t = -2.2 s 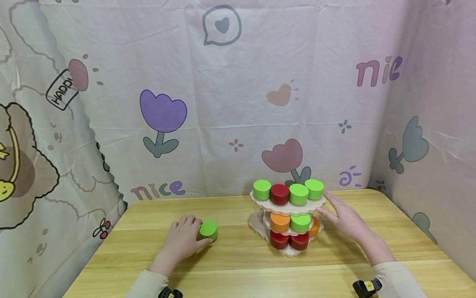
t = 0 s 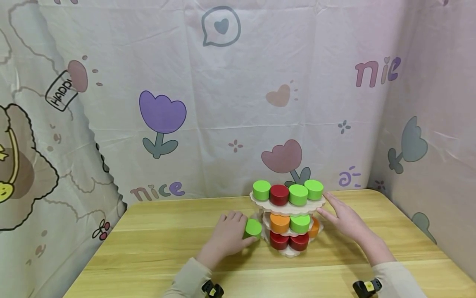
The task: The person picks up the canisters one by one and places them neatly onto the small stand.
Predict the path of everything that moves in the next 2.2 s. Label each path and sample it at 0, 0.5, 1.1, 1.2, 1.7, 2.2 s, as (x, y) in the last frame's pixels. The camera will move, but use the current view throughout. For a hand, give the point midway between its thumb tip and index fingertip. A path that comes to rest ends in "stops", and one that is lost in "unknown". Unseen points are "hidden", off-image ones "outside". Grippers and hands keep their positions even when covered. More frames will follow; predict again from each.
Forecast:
green canister: (253, 229) (259, 229) (260, 229) (260, 229) (263, 228) (263, 227)
left hand: (247, 231) (255, 228) (252, 230) (252, 234) (252, 242) (255, 242)

